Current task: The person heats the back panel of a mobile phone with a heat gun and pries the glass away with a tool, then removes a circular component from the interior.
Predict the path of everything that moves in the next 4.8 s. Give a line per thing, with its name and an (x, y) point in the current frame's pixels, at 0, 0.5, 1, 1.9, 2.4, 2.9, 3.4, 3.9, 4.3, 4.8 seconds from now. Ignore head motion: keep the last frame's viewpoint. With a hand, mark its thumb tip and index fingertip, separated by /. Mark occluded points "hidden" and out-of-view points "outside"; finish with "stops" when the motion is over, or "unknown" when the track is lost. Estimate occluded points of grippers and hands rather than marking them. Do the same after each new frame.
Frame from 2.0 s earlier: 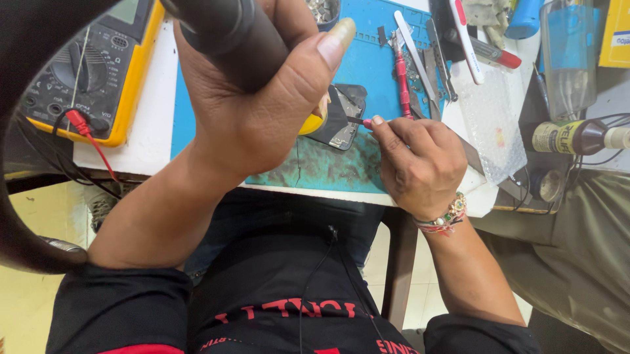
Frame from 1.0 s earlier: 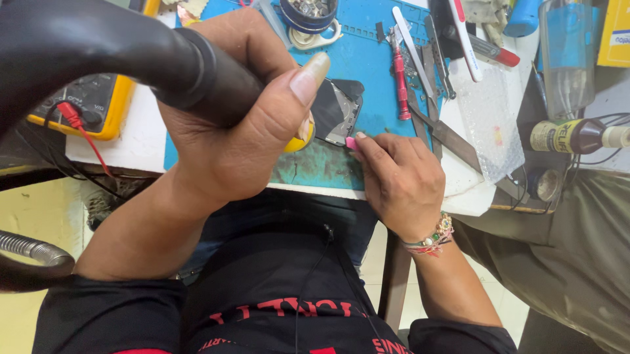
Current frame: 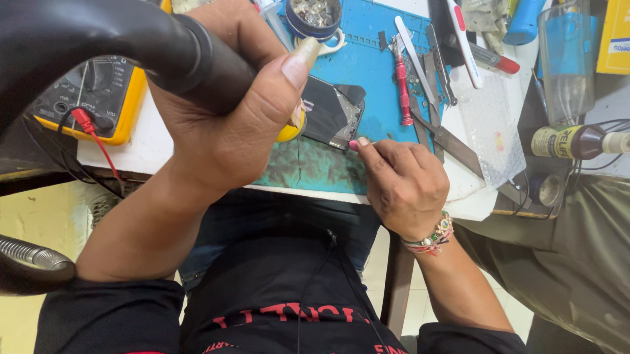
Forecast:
black and yellow heat gun: (224, 81) (214, 77) (208, 84) (189, 154) (185, 164) (184, 165) (173, 161) (154, 164) (113, 114) (165, 64)
pink-handled pry blade: (354, 146) (354, 143) (357, 144) (383, 94) (366, 144) (354, 163) (354, 143) stops
left hand: (298, 55)/(282, 86) (288, 55)/(269, 81) (286, 57)/(265, 92) (265, 124)/(256, 149) (266, 136)/(257, 159) (261, 135)/(253, 158) (257, 132)/(245, 157) (236, 134)/(230, 154) (197, 70)/(196, 112) (244, 39)/(239, 81)
right hand: (371, 155)/(359, 139) (375, 158)/(358, 136) (362, 155)/(366, 141) (386, 103)/(391, 92) (371, 153)/(375, 146) (360, 171)/(363, 163) (360, 155)/(361, 141) (353, 152)/(369, 144) (357, 149)/(369, 147) (359, 151)/(368, 147)

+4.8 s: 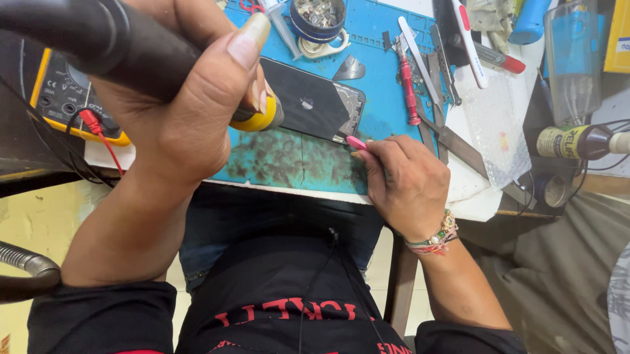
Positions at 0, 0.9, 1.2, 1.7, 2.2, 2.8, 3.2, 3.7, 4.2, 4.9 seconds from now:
black and yellow heat gun: (167, 67) (177, 61) (171, 34) (246, 59) (243, 49) (290, 58) (310, 76) (306, 67) (262, 41) (240, 47)
left hand: (246, 41)/(241, 83) (255, 28)/(248, 69) (252, 4)/(239, 33) outside/(243, 17) outside/(247, 13) outside/(302, 18) outside/(316, 39) outside/(314, 26) outside/(257, 5) outside/(225, 9)

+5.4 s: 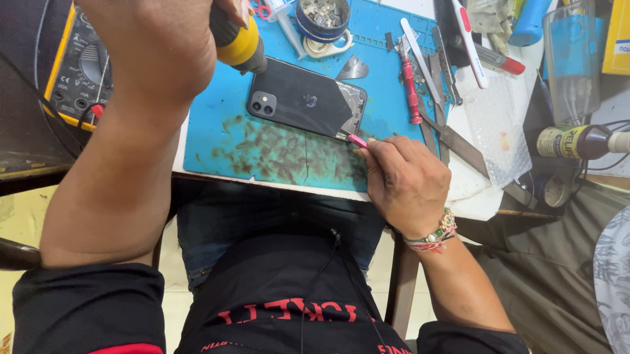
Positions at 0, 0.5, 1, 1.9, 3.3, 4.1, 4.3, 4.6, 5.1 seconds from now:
black and yellow heat gun: (235, 43) (248, 60) (264, 81) (244, 73) (301, 67) (211, 46) (210, 54) (203, 63) (194, 33)

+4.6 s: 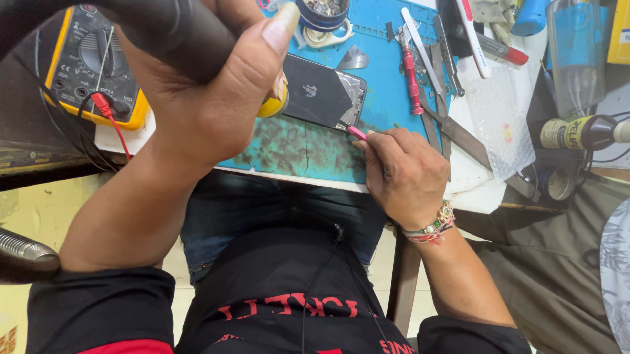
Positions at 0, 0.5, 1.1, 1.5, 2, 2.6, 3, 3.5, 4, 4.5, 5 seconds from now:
black and yellow heat gun: (202, 51) (193, 22) (202, 4) (270, 51) (284, 46) (298, 45) (293, 46) (276, 47) (257, 42) (250, 40) (266, 53)
left hand: (280, 22)/(266, 57) outside/(235, 6) outside/(243, 10) outside/(263, 19) outside/(284, 11) outside outside outside/(270, 5) outside/(250, 1) outside/(241, 11) outside/(258, 15)

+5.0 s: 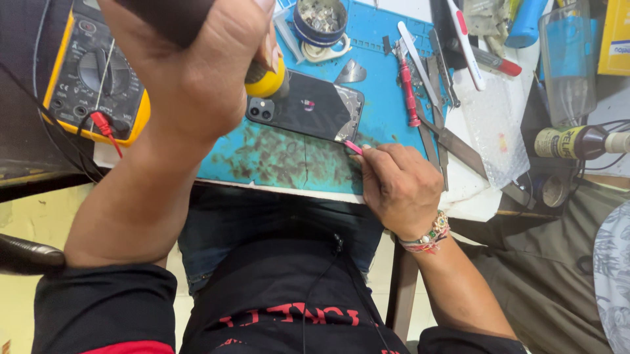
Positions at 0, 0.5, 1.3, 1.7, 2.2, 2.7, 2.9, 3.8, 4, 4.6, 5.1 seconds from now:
black and yellow heat gun: (262, 77) (140, 64) (100, 250) (99, 252) (93, 256) (101, 258) (96, 255) (117, 235) (139, 212) (255, 64) (256, 61)
pink-handled pry blade: (353, 148) (352, 147) (255, 159) (360, 162) (285, 160) (353, 175) (223, 165) (339, 150) (352, 174) (344, 136) (344, 133)
black iPhone: (305, 104) (305, 104) (305, 104) (305, 104) (305, 104) (305, 104) (305, 104) (310, 128) (306, 145) stops
large black glass piece with Apple logo: (316, 108) (316, 108) (266, 126) (278, 136) (278, 136) (278, 136) (181, 126) stops
left hand: outside/(254, 42) (226, 34)/(230, 76) (9, 347)/(24, 328) outside/(13, 334) outside/(9, 337) outside (27, 337)/outside outside (10, 288)/(20, 288) (321, 39)/(304, 73) (324, 31)/(306, 72)
right hand: (360, 156)/(366, 151) (361, 157)/(367, 149) (266, 170)/(272, 154) (354, 166)/(365, 157) (313, 186)/(306, 170) (357, 181)/(365, 177) (259, 183)/(256, 169) (309, 176)/(347, 141) (334, 184)/(356, 166) (361, 153)/(356, 133) (349, 144)/(350, 126)

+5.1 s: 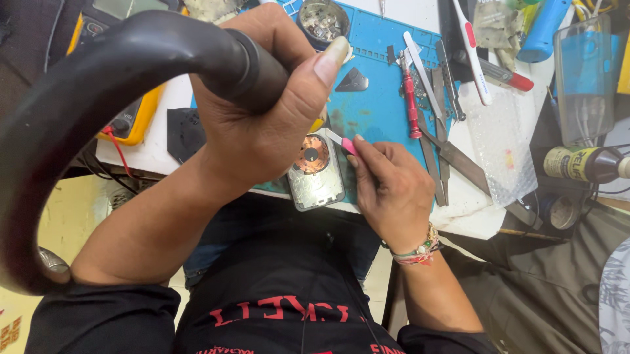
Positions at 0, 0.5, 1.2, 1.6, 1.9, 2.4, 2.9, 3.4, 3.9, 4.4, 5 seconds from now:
black and yellow heat gun: (262, 83) (264, 81) (274, 72) (275, 70) (279, 69) (278, 64) (277, 58) (257, 55) (243, 63) (233, 65) (227, 74)
pink-handled pry blade: (348, 147) (348, 145) (346, 145) (347, 144) (347, 144) (346, 144) (346, 143) (360, 153) (343, 139) (339, 126) (341, 136)
left hand: (330, 56)/(312, 94) (333, 58)/(311, 90) (344, 47)/(323, 86) (345, 45)/(326, 81) (347, 47)/(329, 81) (347, 39)/(331, 81) (346, 34)/(321, 79) (328, 28)/(309, 66) (313, 40)/(291, 60) (305, 42)/(283, 74) (303, 43)/(278, 80)
right hand: (353, 158)/(355, 140) (353, 153)/(356, 142) (352, 154)/(355, 142) (354, 155)/(356, 143) (354, 155)/(355, 143) (353, 154)/(355, 140) (353, 153)/(355, 141) (367, 164)/(371, 148) (346, 147)/(351, 134) (344, 138)/(348, 121) (349, 146)/(351, 134)

